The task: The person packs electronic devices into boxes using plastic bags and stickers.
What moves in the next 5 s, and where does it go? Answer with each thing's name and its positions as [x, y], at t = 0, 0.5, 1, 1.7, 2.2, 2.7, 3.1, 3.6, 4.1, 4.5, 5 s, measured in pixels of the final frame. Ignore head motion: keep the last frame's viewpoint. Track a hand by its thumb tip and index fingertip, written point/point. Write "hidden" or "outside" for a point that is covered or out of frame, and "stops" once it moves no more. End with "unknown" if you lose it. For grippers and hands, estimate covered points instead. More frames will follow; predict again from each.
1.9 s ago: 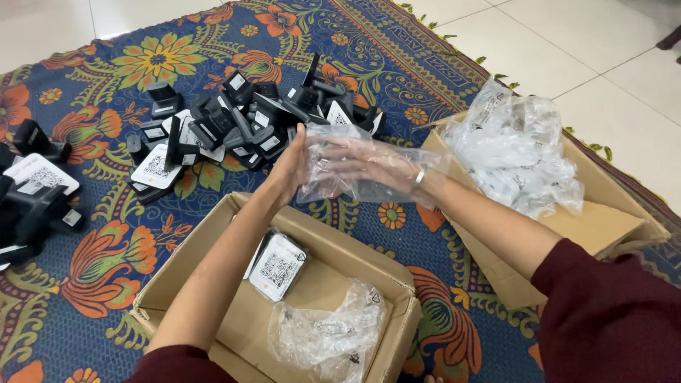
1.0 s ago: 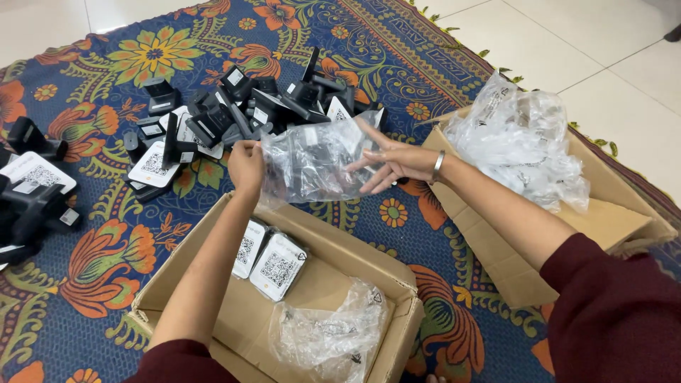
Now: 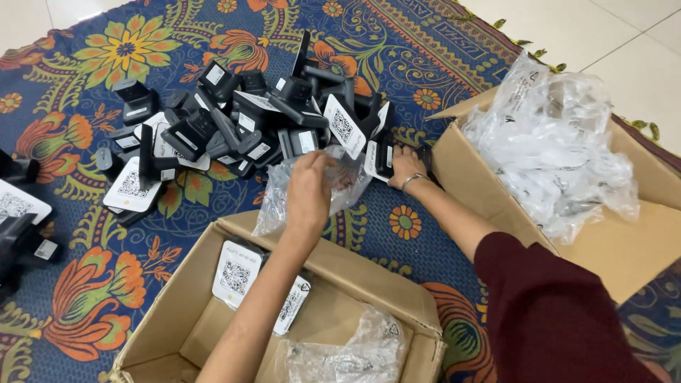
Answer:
clear plastic bag: [314, 189] [342, 172] [356, 192] [358, 240] [348, 248] [360, 221] [372, 237] [386, 237] [390, 238] [380, 231] [388, 239]
black device with white QR face: [417, 155] [417, 155] [415, 181] [377, 147] [373, 186] [345, 202] [367, 233] [378, 251] [380, 259] stops
left hand: [319, 178]/[331, 166] [330, 189]/[341, 163] [327, 189]/[338, 160] [342, 190]/[331, 150] [325, 189]/[326, 145] [378, 179]/[376, 130] [375, 186]/[361, 148] [359, 212]/[366, 194] [345, 189]/[340, 184] [337, 213]/[333, 196] [372, 208]/[367, 203]
right hand: [392, 183]/[397, 148] [390, 182]/[385, 140] [420, 172]/[427, 157] [401, 95]/[384, 105] [400, 150]/[396, 154] [374, 168]/[372, 174] [366, 180]/[369, 189] [408, 208]/[386, 209] [440, 185]/[439, 182] [409, 230]/[409, 189] [388, 212]/[389, 208]

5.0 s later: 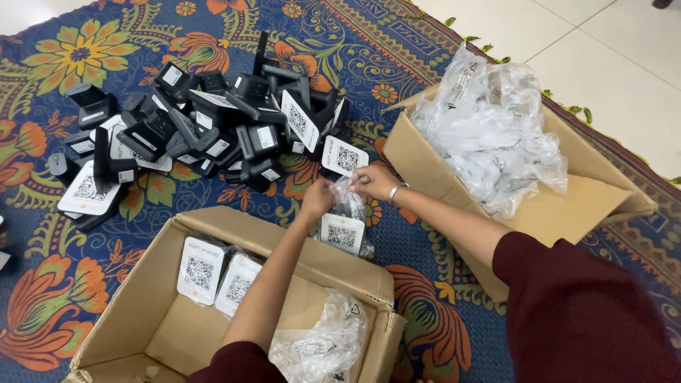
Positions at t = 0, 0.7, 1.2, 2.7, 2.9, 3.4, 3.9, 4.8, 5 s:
clear plastic bag: [345, 213] [355, 222] [287, 164] [151, 321] stops
black device with white QR face: [342, 234] [353, 226] [284, 162] [144, 334] stops
clear plastic bag: [304, 351] [304, 351] [304, 351] [304, 351] [283, 354] [220, 245] [279, 179] [314, 206] [309, 203]
left hand: [335, 190]/[331, 185] [358, 213]/[345, 206] [253, 165]/[263, 162] [203, 269]/[208, 267] [232, 262]/[234, 262] [166, 178]/[170, 183] [200, 164]/[241, 187] [278, 170]/[280, 181] [271, 161]/[275, 166]
right hand: [348, 190]/[349, 187] [355, 178]/[361, 192] [327, 152]/[315, 162] [235, 309]/[224, 292] [261, 326]/[242, 329] [250, 210]/[261, 209] [308, 171]/[310, 183] [301, 218]/[272, 179] [300, 210]/[275, 188]

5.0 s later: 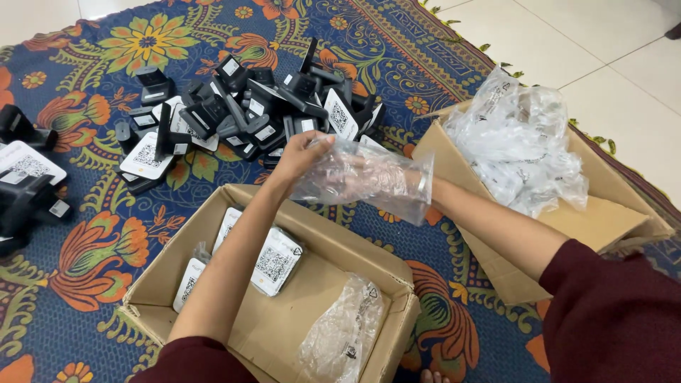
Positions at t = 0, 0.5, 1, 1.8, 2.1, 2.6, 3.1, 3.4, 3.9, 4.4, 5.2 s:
clear plastic bag: [362, 179] [312, 158] [303, 174] [340, 149] [337, 150] [330, 147] [306, 146] [315, 138] [333, 168] [307, 162] [362, 211]
black device with white QR face: [371, 145] [371, 145] [371, 145] [382, 158] [375, 155] [365, 167] [371, 157] [391, 92] [353, 124] [318, 157] [366, 215]
left hand: [332, 139]/[333, 145] [267, 131]/[254, 127] [359, 149]/[334, 129] [321, 145]/[324, 128] [322, 146]/[324, 128] [306, 139]/[313, 124] [277, 131]/[287, 116] [287, 125]/[295, 106] [301, 117]/[309, 98] [357, 139]/[366, 115] [363, 171]/[355, 154]
right hand: [354, 183]/[332, 163] [349, 185]/[346, 116] [346, 194]/[344, 125] [391, 170]/[405, 154] [376, 185]/[390, 143] [360, 186]/[382, 156] [386, 143]/[394, 152] [421, 85]/[408, 98] [390, 98]/[378, 118] [357, 147]/[354, 153] [366, 183]/[368, 181]

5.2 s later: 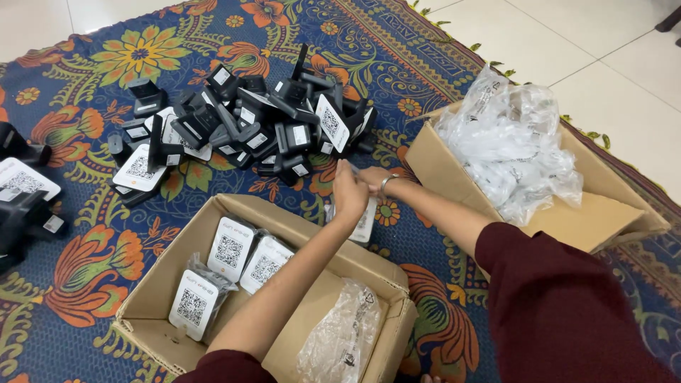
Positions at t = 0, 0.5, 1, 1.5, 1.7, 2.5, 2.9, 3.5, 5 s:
clear plastic bag: [355, 216] [359, 207] [362, 201] [362, 207] [366, 211] [358, 190] [301, 194] [256, 299] [235, 344]
black device with white QR face: [360, 220] [360, 226] [360, 226] [360, 226] [360, 226] [356, 183] [300, 192] [254, 301] [229, 351]
clear plastic bag with black print: [340, 333] [340, 333] [340, 333] [340, 333] [340, 333] [340, 333] [340, 333] [340, 333] [310, 305]
left hand: [354, 177]/[345, 160] [332, 190]/[346, 182] [327, 190]/[312, 155] [346, 194]/[346, 190] [351, 191]/[351, 184] [335, 171]/[329, 182] [279, 197]/[281, 190] [239, 311]/[248, 293] [309, 233]/[301, 239]
right hand: [359, 188]/[361, 186] [393, 203]/[379, 195] [396, 182]/[408, 168] [366, 194]/[361, 191] [365, 193]/[364, 191] [381, 155]/[378, 176] [321, 179]/[312, 191] [266, 291]/[271, 269] [315, 277]/[316, 273]

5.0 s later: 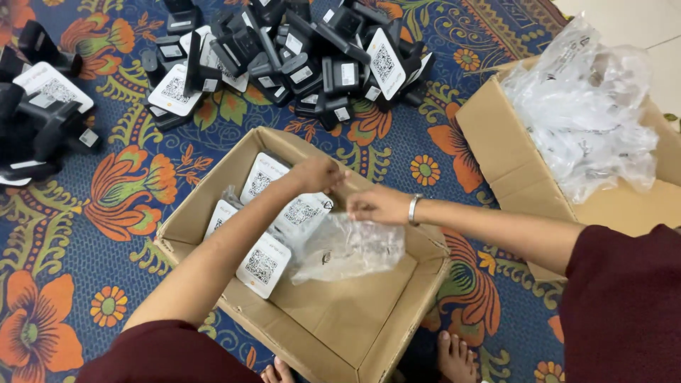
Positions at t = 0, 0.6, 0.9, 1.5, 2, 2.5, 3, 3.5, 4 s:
clear plastic bag with black print: [346, 245] [392, 100] [372, 78] [351, 92] [370, 92] [408, 99] [429, 100] [414, 123] [365, 121]
left hand: [347, 175]/[337, 182] [359, 92]/[357, 102] [322, 69]/[326, 81] [308, 70]/[311, 83] [352, 69]/[350, 94] [413, 107]/[406, 132] [331, 120]/[342, 118] [359, 90]/[364, 103] [342, 85]/[307, 58]
right hand: [352, 219]/[352, 215] [458, 62]/[457, 70] [426, 97]/[418, 119] [404, 126]/[388, 114] [403, 112]/[396, 96] [405, 95]/[388, 79] [436, 51]/[378, 73] [398, 123]/[374, 73] [386, 155]/[381, 88]

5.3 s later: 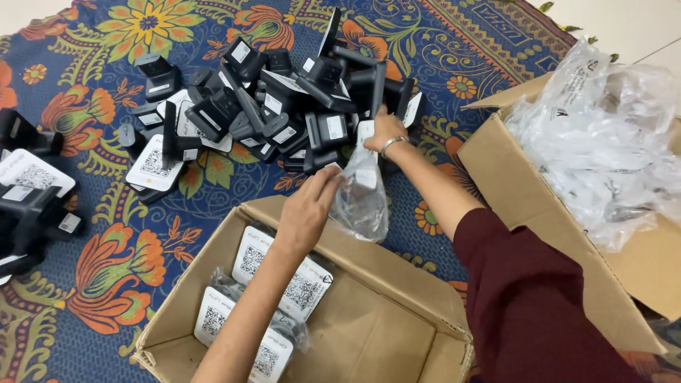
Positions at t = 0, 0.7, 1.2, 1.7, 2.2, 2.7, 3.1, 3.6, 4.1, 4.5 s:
clear plastic bag with black print: [359, 197] [319, 163] [329, 219] [309, 215] [337, 207] [346, 180] [367, 208] [391, 220] [393, 231] [384, 227]
black device with white QR face: [372, 112] [384, 97] [362, 181] [366, 198] [377, 190] [341, 196] [365, 224] [389, 252] [389, 266] [389, 266]
left hand: [329, 197]/[338, 177] [275, 174]/[280, 148] [298, 157]/[308, 134] [329, 169]/[346, 137] [334, 168]/[354, 132] [405, 170]/[421, 129] [389, 190]/[384, 162] [365, 198]/[369, 180] [340, 186]/[336, 171] [367, 213]/[363, 201]
right hand: [371, 142]/[383, 110] [428, 80]/[410, 95] [417, 111]/[398, 132] [392, 155]/[386, 159] [402, 167]/[401, 165] [381, 169]/[372, 160] [387, 196]/[380, 182] [425, 203]/[407, 206] [444, 206]/[450, 195] [410, 254]/[407, 205]

